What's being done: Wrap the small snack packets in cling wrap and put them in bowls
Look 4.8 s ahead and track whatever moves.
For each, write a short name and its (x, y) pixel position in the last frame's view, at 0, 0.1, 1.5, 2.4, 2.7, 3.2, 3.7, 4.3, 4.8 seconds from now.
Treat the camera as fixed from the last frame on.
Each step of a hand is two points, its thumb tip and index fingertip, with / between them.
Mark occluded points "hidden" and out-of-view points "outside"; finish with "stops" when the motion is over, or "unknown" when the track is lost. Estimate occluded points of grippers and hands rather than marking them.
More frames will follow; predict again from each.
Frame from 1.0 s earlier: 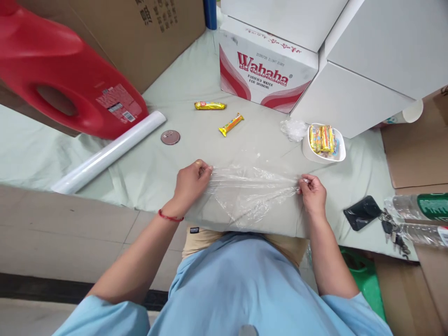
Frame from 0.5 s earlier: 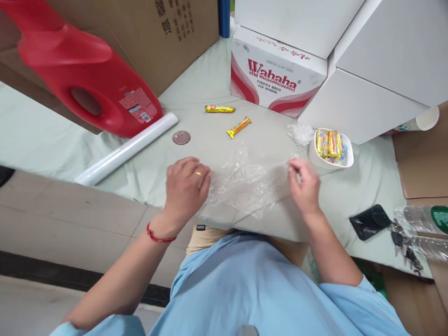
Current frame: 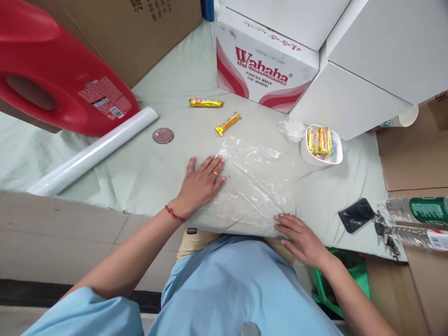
clear cling wrap sheet: (252, 185) (252, 184) (248, 184) (248, 184) (248, 184) (248, 184) (248, 184) (246, 185) (244, 177)
yellow-orange snack packet: (228, 123) (228, 123) (213, 110) (243, 182) (247, 181) stops
yellow snack packet: (206, 103) (206, 103) (211, 103) (244, 174) (246, 173) (250, 173) stops
left hand: (224, 177)/(227, 161) (224, 178)/(227, 161) (222, 178)/(227, 164) (223, 178)/(227, 163) (223, 178)/(226, 164) (223, 179)/(226, 164) (223, 179)/(226, 164) (214, 177)/(218, 161) (207, 190)/(216, 180)
right hand: (282, 239)/(272, 227) (289, 226)/(280, 223) (221, 112)/(224, 109) (246, 186)/(242, 171) (251, 184)/(248, 168) (252, 184)/(251, 171) (252, 183)/(252, 171) (262, 227)/(263, 203) (275, 189)/(273, 191)

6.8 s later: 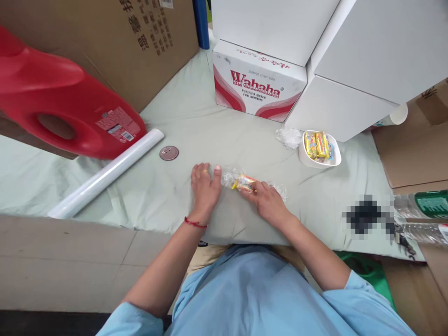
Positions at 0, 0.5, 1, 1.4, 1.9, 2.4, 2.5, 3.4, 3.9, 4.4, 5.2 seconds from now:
clear cling wrap sheet: (245, 183) (245, 184) (254, 183) (260, 188) (257, 186) (241, 180) (239, 182) (251, 194) (295, 166) (323, 149) hidden
yellow-orange snack packet: (244, 187) (243, 186) (254, 187) (256, 190) (256, 190) (239, 183) (238, 183) (247, 193) (292, 165) (321, 148) hidden
yellow snack packet: (246, 179) (246, 179) (255, 180) (257, 181) (256, 182) (241, 176) (239, 176) (256, 191) (298, 165) (326, 149) hidden
left hand: (216, 167)/(210, 163) (231, 180)/(226, 169) (251, 195)/(256, 182) (251, 201)/(260, 184) (251, 202)/(262, 186) (238, 203)/(247, 196) (229, 205)/(238, 202) (254, 201)/(249, 189) (215, 210)/(219, 204) (219, 210)/(225, 204) (218, 211)/(225, 206)
right hand: (252, 196)/(240, 189) (249, 195)/(238, 191) (263, 202)/(251, 196) (286, 193)/(285, 188) (270, 179)/(273, 183) (241, 181)/(241, 178) (234, 189)/(240, 178) (251, 196)/(250, 186) unknown

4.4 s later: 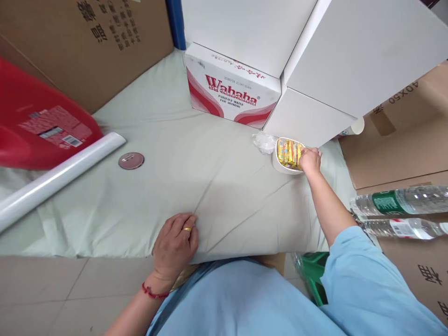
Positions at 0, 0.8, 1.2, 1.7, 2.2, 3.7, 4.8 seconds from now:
crumpled cling wrap piece: (265, 142) (261, 140) (261, 135) (242, 187) (237, 182) (230, 203) (344, 291)
left hand: (192, 224)/(199, 217) (191, 226)/(199, 219) (189, 227)/(199, 220) (223, 184)/(224, 189) (215, 165)/(217, 172) (222, 166)/(229, 175) (210, 167)/(213, 165)
right hand: (302, 154)/(299, 154) (264, 138)/(263, 128) (276, 129)/(279, 133) (248, 194)/(248, 193) (271, 195)/(275, 196) (267, 189)/(267, 189) unknown

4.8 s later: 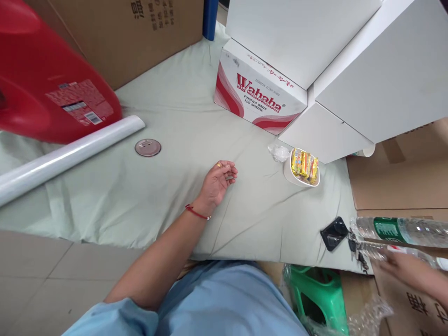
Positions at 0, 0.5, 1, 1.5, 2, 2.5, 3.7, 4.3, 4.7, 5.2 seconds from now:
crinkled cling wrap sheet: (279, 151) (277, 150) (248, 177) (281, 173) (247, 188) (251, 179) (268, 190) (266, 192) (270, 189) (263, 193)
small cling wrap ball: hidden hidden (249, 175) (249, 179) (259, 172) (278, 148) stops
left hand: (231, 168)/(232, 166) (236, 172)/(236, 170) (257, 185)/(247, 165) (259, 190)/(251, 164) (246, 177)/(244, 175) (247, 177)/(242, 177) (249, 175)/(245, 179) (249, 180)/(241, 180) (237, 176)/(231, 175) (241, 171)/(231, 175)

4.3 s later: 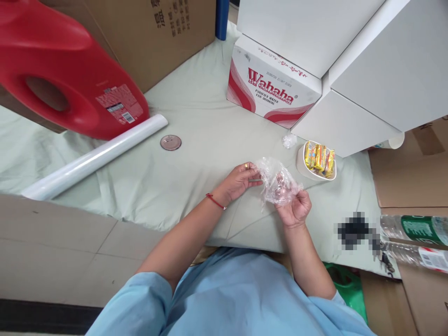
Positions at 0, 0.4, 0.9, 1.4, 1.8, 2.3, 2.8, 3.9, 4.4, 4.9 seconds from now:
crinkled cling wrap sheet: (278, 183) (282, 180) (275, 184) (278, 181) (273, 174) (263, 174) (258, 169) (254, 171) (255, 165) (255, 165)
white snack bowl: (317, 162) (317, 162) (317, 162) (317, 162) (317, 162) (317, 162) (317, 162) (317, 162) (317, 166) (336, 174)
left hand: (260, 170)/(253, 171) (249, 167)/(243, 166) (253, 162)/(243, 166) (259, 175)/(253, 164) (242, 149)/(236, 151) (263, 174)/(251, 165) (227, 173)/(221, 173) (239, 173)/(236, 158) unknown
right hand: (297, 188)/(294, 186) (321, 183)/(320, 184) (297, 197)/(306, 184) (303, 177)/(299, 181) (299, 179)/(298, 183) (284, 169)/(280, 168) (293, 158)/(287, 160) (275, 199)/(272, 186) (314, 183)/(311, 181) (318, 181)/(314, 174)

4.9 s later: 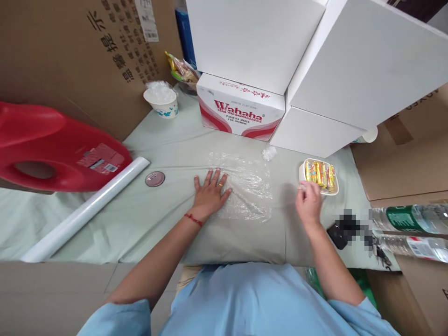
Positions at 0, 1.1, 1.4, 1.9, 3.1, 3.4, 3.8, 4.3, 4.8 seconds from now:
paper bowl with blue leaf print: (162, 102) (169, 104) (231, 143) (283, 142) (212, 166) (210, 172) (208, 180) (206, 191) (231, 183)
crumpled cling wrap wad: (160, 90) (167, 95) (231, 131) (282, 163) (277, 163) stops
left hand: (229, 189)/(226, 175) (175, 114)/(177, 119) (222, 147)/(226, 148) (270, 139)/(272, 142) (227, 159)/(226, 159) unknown
right hand: (297, 190)/(294, 182) (216, 203)/(211, 189) (215, 203)/(212, 190) (222, 202)/(216, 196) (227, 200)/(221, 194) (244, 178)/(242, 169) (225, 204)/(225, 189) (280, 153)/(292, 143) (244, 199)/(243, 195)

